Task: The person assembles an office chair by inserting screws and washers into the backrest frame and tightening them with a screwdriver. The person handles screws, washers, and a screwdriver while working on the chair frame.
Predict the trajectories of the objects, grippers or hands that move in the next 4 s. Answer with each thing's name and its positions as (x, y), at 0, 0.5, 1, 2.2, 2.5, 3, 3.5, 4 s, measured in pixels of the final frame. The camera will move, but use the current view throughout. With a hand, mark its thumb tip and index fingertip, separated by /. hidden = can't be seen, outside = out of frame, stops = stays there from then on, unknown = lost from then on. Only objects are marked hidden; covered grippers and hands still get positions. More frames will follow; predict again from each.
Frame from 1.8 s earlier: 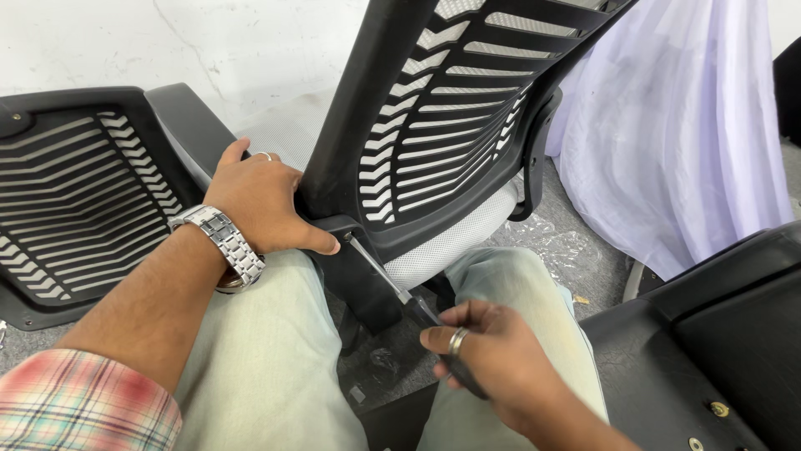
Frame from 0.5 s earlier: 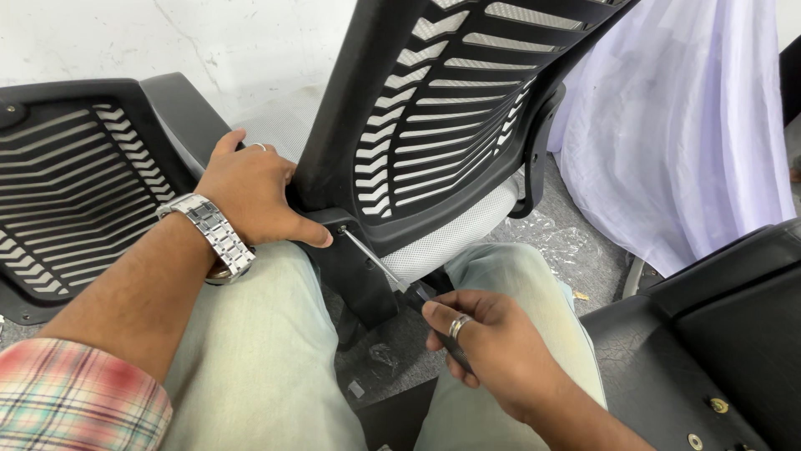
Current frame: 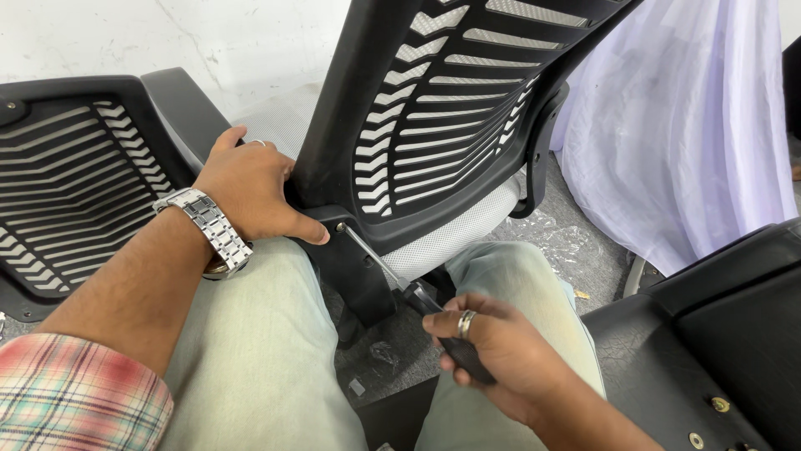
left hand: (319, 242)/(278, 193) (320, 242)/(276, 200) (321, 243)/(283, 197) (319, 241)/(278, 190) (321, 241)/(280, 192) (320, 242)/(279, 189) (317, 241)/(270, 201) (311, 238)/(262, 200)
right hand: (432, 317)/(449, 319) (422, 316)/(432, 315) (422, 315)/(429, 315) (435, 306)/(433, 318) (429, 321)/(439, 327) (428, 316)/(428, 296) (418, 327)/(443, 320) (435, 292)/(424, 304)

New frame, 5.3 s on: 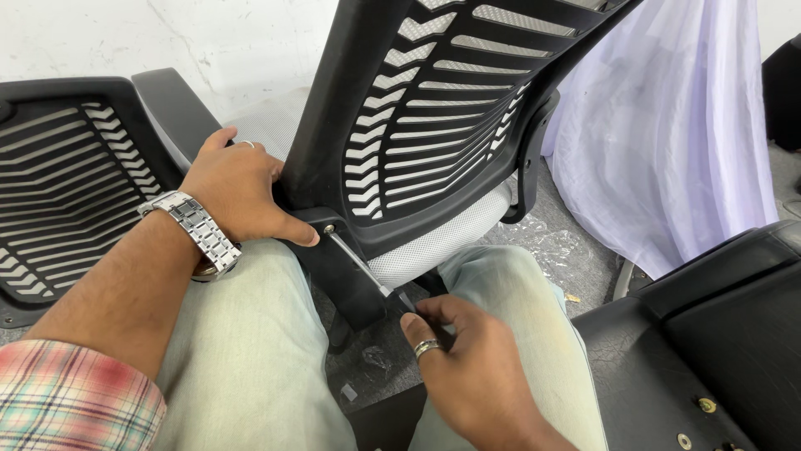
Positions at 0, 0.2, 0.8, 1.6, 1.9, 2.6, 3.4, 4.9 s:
left hand: (309, 245)/(265, 196) (304, 243)/(259, 197) (305, 245)/(258, 200) (308, 246)/(260, 198) (305, 245)/(256, 201) (306, 245)/(258, 198) (319, 220)/(270, 132) (360, 254)/(379, 261)
right hand: (410, 323)/(425, 322) (419, 307)/(405, 332) (404, 309)/(416, 307) (406, 329)/(421, 330) (412, 311)/(405, 329) (422, 322)/(427, 309) (417, 325)/(427, 317) (415, 354)/(427, 323)

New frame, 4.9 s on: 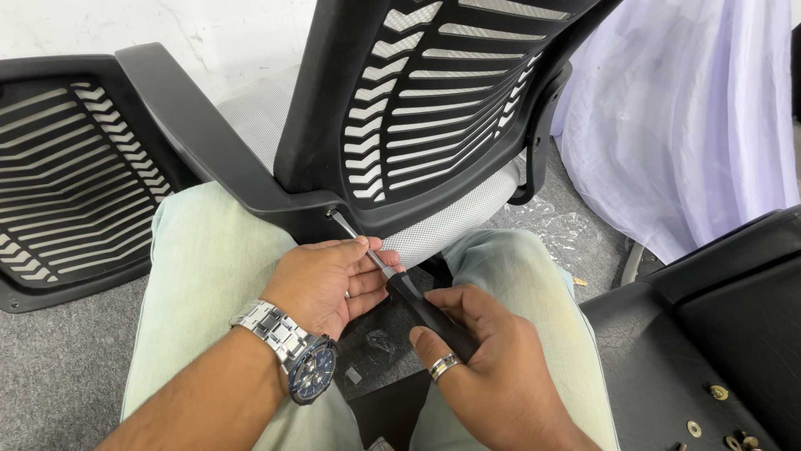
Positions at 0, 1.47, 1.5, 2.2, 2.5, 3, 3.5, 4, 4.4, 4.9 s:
left hand: (361, 238)/(381, 245) (360, 232)/(373, 241) (360, 232)/(372, 240) (359, 232)/(370, 238) (355, 228)/(366, 234) (355, 229)/(366, 235) (353, 229)/(362, 235) (346, 223)/(357, 229) stops
right hand: (418, 339)/(430, 307) (423, 334)/(437, 296) (423, 336)/(435, 300) (418, 324)/(431, 296) (441, 295)/(429, 319) (407, 322)/(417, 294) (407, 330)/(421, 286) (438, 287)/(425, 309) (419, 312)/(425, 309) (400, 321)/(414, 289)

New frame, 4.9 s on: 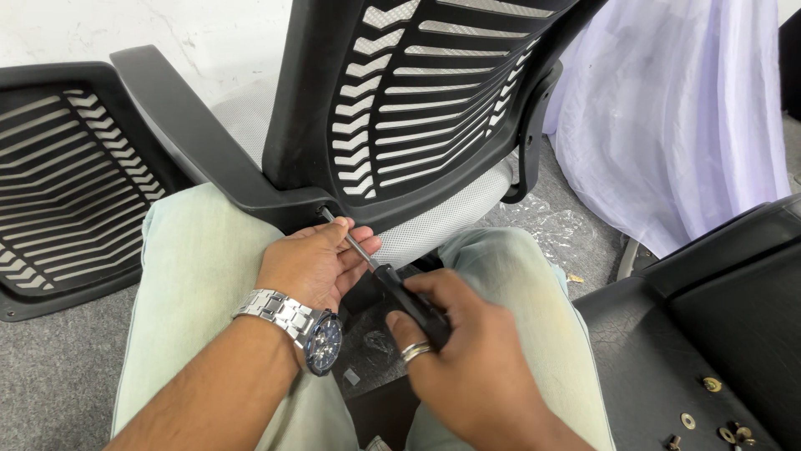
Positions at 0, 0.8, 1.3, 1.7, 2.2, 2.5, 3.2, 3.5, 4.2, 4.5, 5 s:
black-handled screwdriver: (387, 279) (386, 285) (396, 283) (420, 291) (413, 294) (412, 294) (414, 271) (413, 267) (407, 265) (400, 278) (402, 273)
left hand: (342, 220)/(353, 226) (344, 222)/(355, 230) (372, 236)/(369, 255) (327, 231)/(264, 145) (314, 223)/(276, 171) (311, 226)/(261, 189) (313, 228)/(275, 183) stops
right hand: (395, 318)/(409, 286) (388, 317)/(400, 287) (430, 292)/(416, 305) (454, 306)/(437, 303) (439, 314)/(429, 307) (437, 324)/(434, 306) (436, 318)/(433, 269) (438, 311)/(432, 276) (432, 310)/(426, 272) (431, 305)/(425, 303) (417, 310)/(431, 291)

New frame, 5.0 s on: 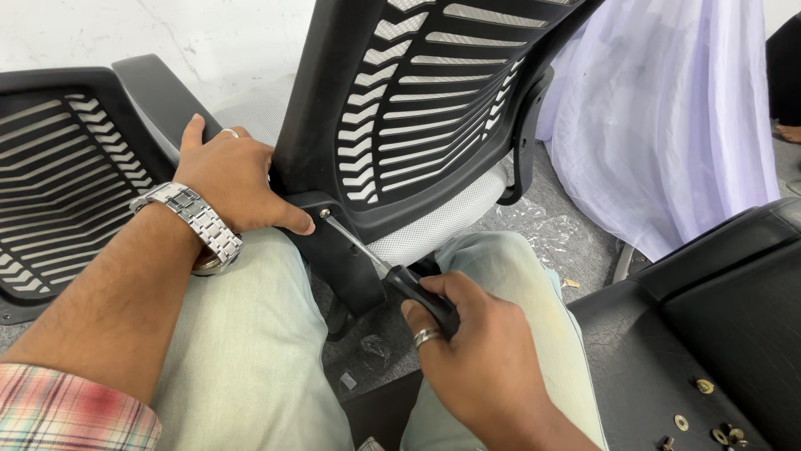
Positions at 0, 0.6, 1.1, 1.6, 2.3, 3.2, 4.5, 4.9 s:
black-handled screwdriver: (399, 278) (403, 276) (402, 279) (403, 279) (404, 281) (400, 288) (401, 307) (407, 320)
left hand: (306, 233)/(268, 190) (306, 232)/(268, 193) (323, 171)/(280, 190) (320, 159)/(274, 187) (322, 146)/(261, 180) (317, 149)/(247, 185) (321, 169)/(261, 197) (319, 174)/(260, 198)
right hand: (414, 314)/(429, 295) (422, 311)/(438, 288) (409, 296)/(423, 282) (410, 297)/(423, 280) (412, 304)/(424, 283) (413, 314)/(414, 296) (416, 320)/(403, 305) (425, 330)/(408, 328)

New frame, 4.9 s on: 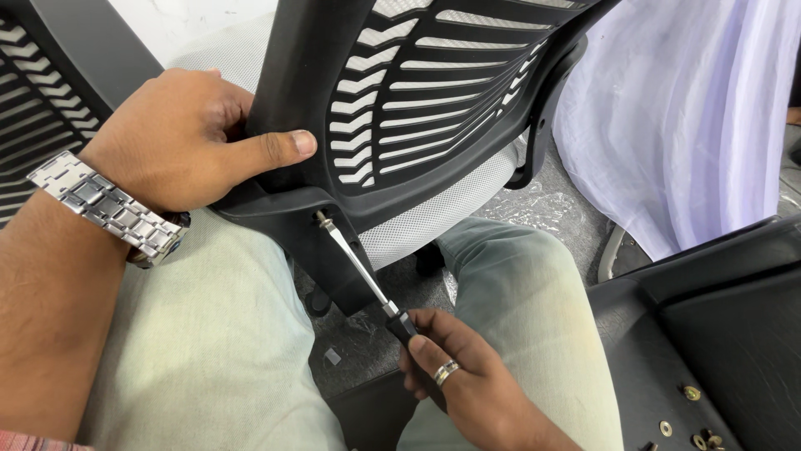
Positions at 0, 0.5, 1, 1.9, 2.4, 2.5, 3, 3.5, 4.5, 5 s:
black-handled screwdriver: (398, 322) (389, 319) (392, 304) (391, 304) (392, 307) (396, 303) (398, 310) (435, 283) (412, 181) (410, 180)
left hand: (307, 149)/(232, 172) (309, 147)/(225, 173) (318, 145)/(254, 166) (308, 137)/(262, 151) (310, 157)/(250, 168) (320, 156)/(261, 163) (313, 230)/(265, 84) (327, 218)/(248, 91) (327, 219)/(259, 81) (328, 222)/(255, 80)
right hand: (418, 336)/(398, 331) (409, 333)/(390, 324) (405, 317)/(391, 307) (399, 316)/(393, 301) (403, 322)/(394, 312) (409, 320)/(400, 309) (407, 319)/(402, 309) (444, 306)/(440, 283) (429, 186)/(407, 167) (425, 185)/(404, 167)

